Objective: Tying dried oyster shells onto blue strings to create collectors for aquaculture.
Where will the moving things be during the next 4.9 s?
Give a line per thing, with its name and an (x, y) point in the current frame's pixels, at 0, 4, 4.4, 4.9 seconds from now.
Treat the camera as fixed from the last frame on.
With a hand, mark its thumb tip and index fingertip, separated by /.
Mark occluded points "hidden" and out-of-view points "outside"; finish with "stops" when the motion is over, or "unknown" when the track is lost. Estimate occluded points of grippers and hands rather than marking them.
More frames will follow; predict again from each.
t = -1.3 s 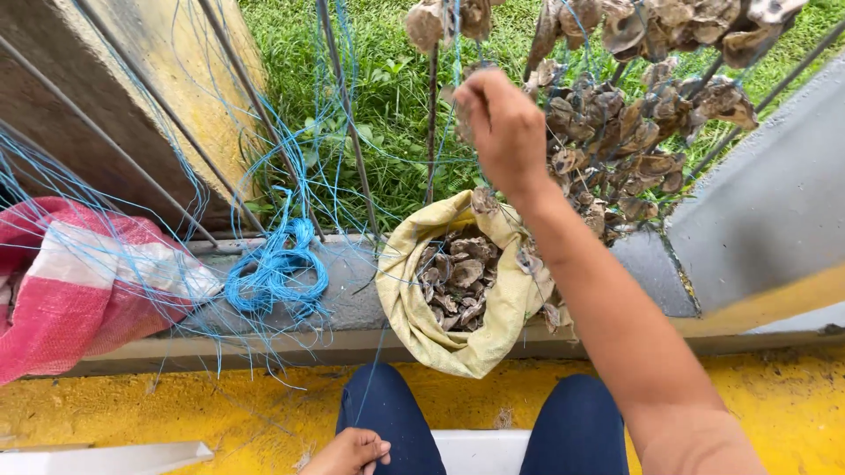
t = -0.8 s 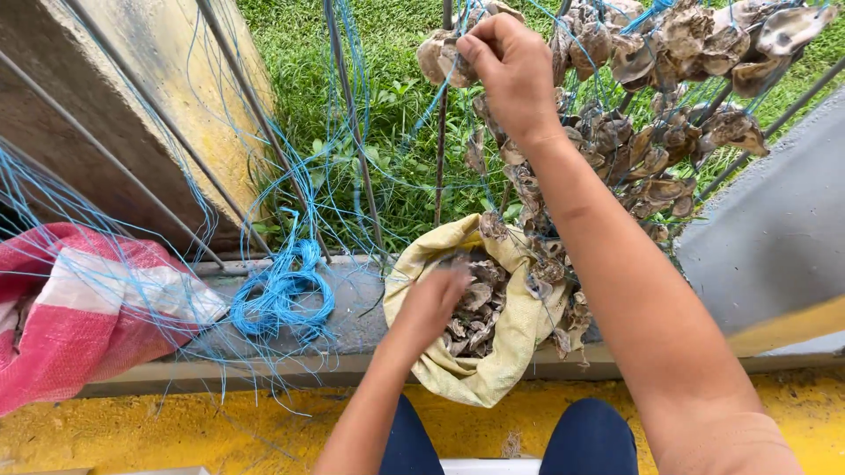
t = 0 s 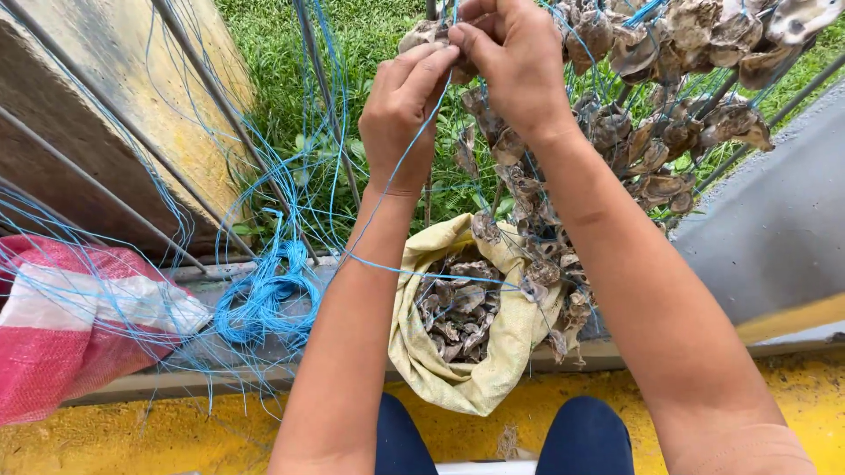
blue string: (396, 172) (333, 287) (495, 77) (556, 169)
gray oyster shell: (457, 63) (439, 14) stops
left hand: (447, 73)/(449, 46) outside outside outside

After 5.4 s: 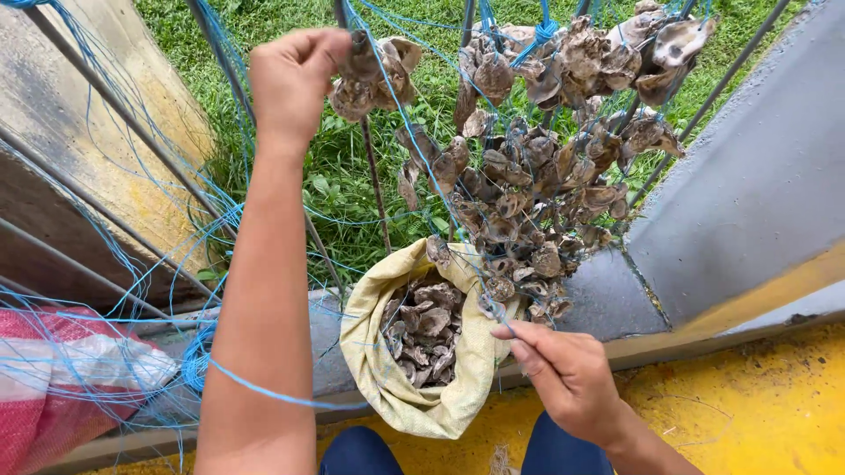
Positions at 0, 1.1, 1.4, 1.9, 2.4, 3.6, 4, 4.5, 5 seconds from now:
blue string: (442, 198) (430, 246) (433, 268) (422, 303) (441, 360) (482, 332) stops
gray oyster shell: (360, 55) (371, 72) (353, 103) stops
white and brown oyster shell: hidden hidden hidden hidden hidden hidden (398, 343) (433, 365) (435, 367)
left hand: (342, 31)/(344, 30) (349, 67)/(353, 63) (364, 170)/(370, 163) (429, 339)/(435, 338) (352, 359)/(363, 376) (397, 357)/(400, 351) (395, 353)/(393, 341) (426, 361)/(428, 359) (431, 365)/(430, 363)
right hand: (517, 344)/(503, 326) (483, 378)/(477, 360) (468, 375)/(462, 356) (447, 370)/(442, 352) (525, 355)/(518, 343) (482, 407)/(474, 392) (477, 409)/(472, 395) (462, 388)/(460, 375) (462, 382)/(462, 370)

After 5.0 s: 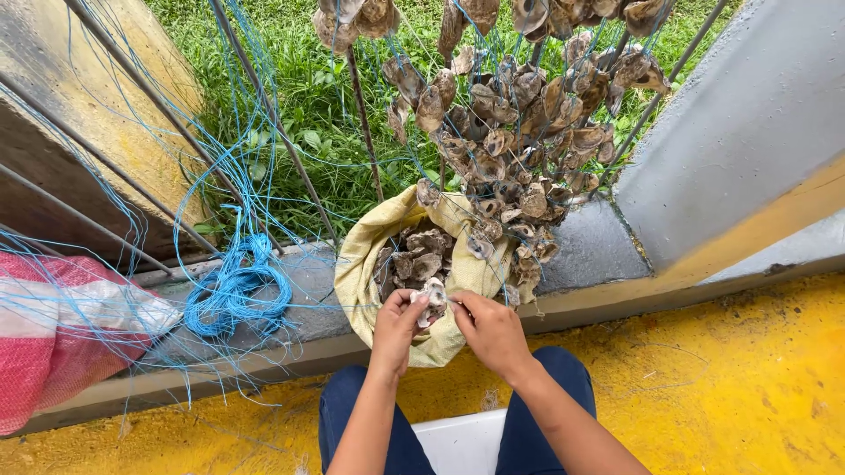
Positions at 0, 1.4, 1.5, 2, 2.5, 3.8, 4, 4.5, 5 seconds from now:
blue string: (475, 264) (394, 254) (372, 276) (414, 291) (413, 168) (385, 161) (370, 156) (367, 221) (294, 146)
white and brown oyster shell: (429, 301) (435, 195) (434, 183) (389, 205) (427, 203) (408, 138) stops
left hand: (425, 299)/(424, 298) (167, 372)/(185, 362) (152, 382)/(168, 373) (375, 241)/(378, 224) (417, 235)/(433, 212) (390, 185)/(382, 164) (332, 158)/(342, 147) (359, 181)/(358, 166) (370, 120)/(359, 108)
right hand: (454, 308)/(454, 299) (442, 186)/(439, 172) (440, 168)/(440, 156) (395, 196)/(387, 184) (434, 195)/(428, 183) (390, 118)/(389, 107) (393, 116)/(393, 110) (392, 114)/(391, 108) (391, 110)/(391, 105)

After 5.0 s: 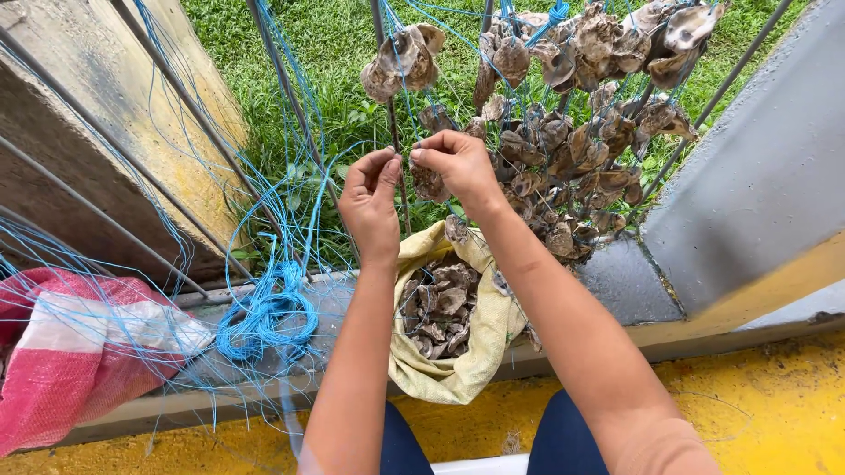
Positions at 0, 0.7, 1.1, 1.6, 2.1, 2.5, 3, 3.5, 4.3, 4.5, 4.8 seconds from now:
blue string: (323, 185) (329, 182) (410, 107) (413, 119) (404, 134) (451, 142) (485, 208) (500, 260) (464, 283) (465, 303) (465, 304)
white and brown oyster shell: (428, 179) (431, 175) (424, 167) (416, 157) (408, 147) (416, 151) (413, 161) (408, 160) (424, 167) (415, 168) (417, 175)
left hand: (395, 164)/(385, 152) (398, 144)/(399, 131) (412, 108)/(411, 107) (406, 117)/(403, 119) (402, 110)/(403, 112) (401, 116)/(397, 112) (407, 119)/(410, 114) (411, 117)/(413, 113) (411, 132)/(411, 116) (412, 132)/(417, 135) (414, 141)/(417, 153)
right hand: (415, 153)/(416, 149) (416, 151)/(417, 145) (421, 128)/(421, 118) (416, 117)/(426, 116) (415, 143)/(409, 130) (544, 161)/(520, 162) (621, 270)/(591, 271) (572, 319)/(546, 316) (494, 348)/(477, 344) (481, 355)/(467, 350) (480, 356)/(466, 350)

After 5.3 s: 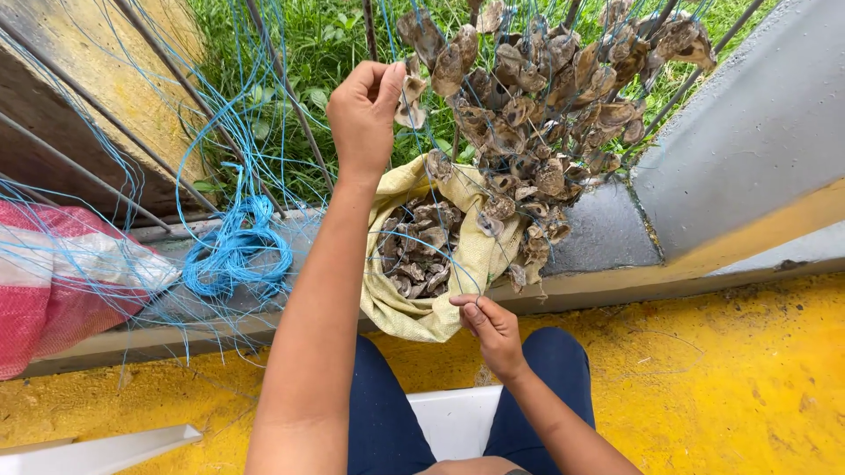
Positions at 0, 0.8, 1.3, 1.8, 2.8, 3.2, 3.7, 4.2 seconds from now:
blue string: (452, 259) (470, 220) (464, 233) (486, 239) (492, 245) stops
white and brown oyster shell: (409, 100) (380, 104) stops
flat pale oyster shell: hidden hidden hidden hidden hidden hidden (395, 277) (413, 267)
left hand: (401, 65)/(402, 82) (417, 309)/(428, 296) (387, 348)/(394, 350) (421, 294)/(421, 292) (399, 276)/(398, 268) (420, 300)/(412, 296) (390, 272)/(385, 275) (392, 271)/(394, 273)
right hand: (469, 308)/(454, 303) (467, 302)/(459, 286) (489, 290)/(471, 271) (465, 322)/(466, 316) (472, 329)/(473, 327) (471, 324)/(471, 320) (469, 322)/(468, 318) (463, 293)/(463, 286)

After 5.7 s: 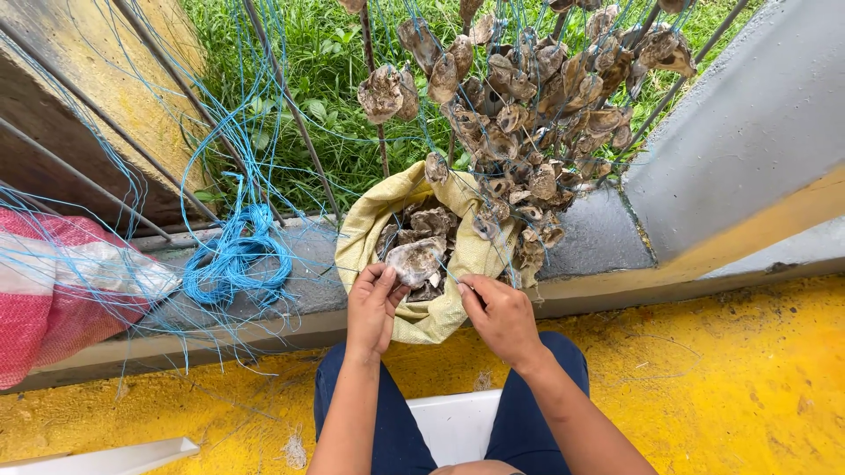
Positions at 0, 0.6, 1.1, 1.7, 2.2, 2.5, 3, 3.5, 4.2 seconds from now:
blue string: (482, 237) (486, 236) (482, 236) (453, 293) (418, 320) (416, 318) (417, 322) (291, 354) (402, 171)
flat pale oyster shell: (416, 260) (427, 267) (453, 294) (456, 273) (430, 229) (416, 216) (409, 206) stops
left hand: (388, 270)/(392, 269) (408, 281)/(412, 276) (437, 297)/(437, 289) (446, 323)/(458, 327) (431, 354)/(440, 365) (440, 373)/(446, 387) (444, 385)/(449, 399) (415, 251)/(408, 234) (393, 205)/(400, 201)
right hand: (463, 289)/(463, 279) (463, 270)/(460, 272) (465, 277)/(462, 286) (462, 275)/(458, 266) (432, 222)/(431, 214) (418, 212)/(420, 201) (411, 201)/(411, 176) (411, 199)/(408, 189) (408, 188)/(407, 170)

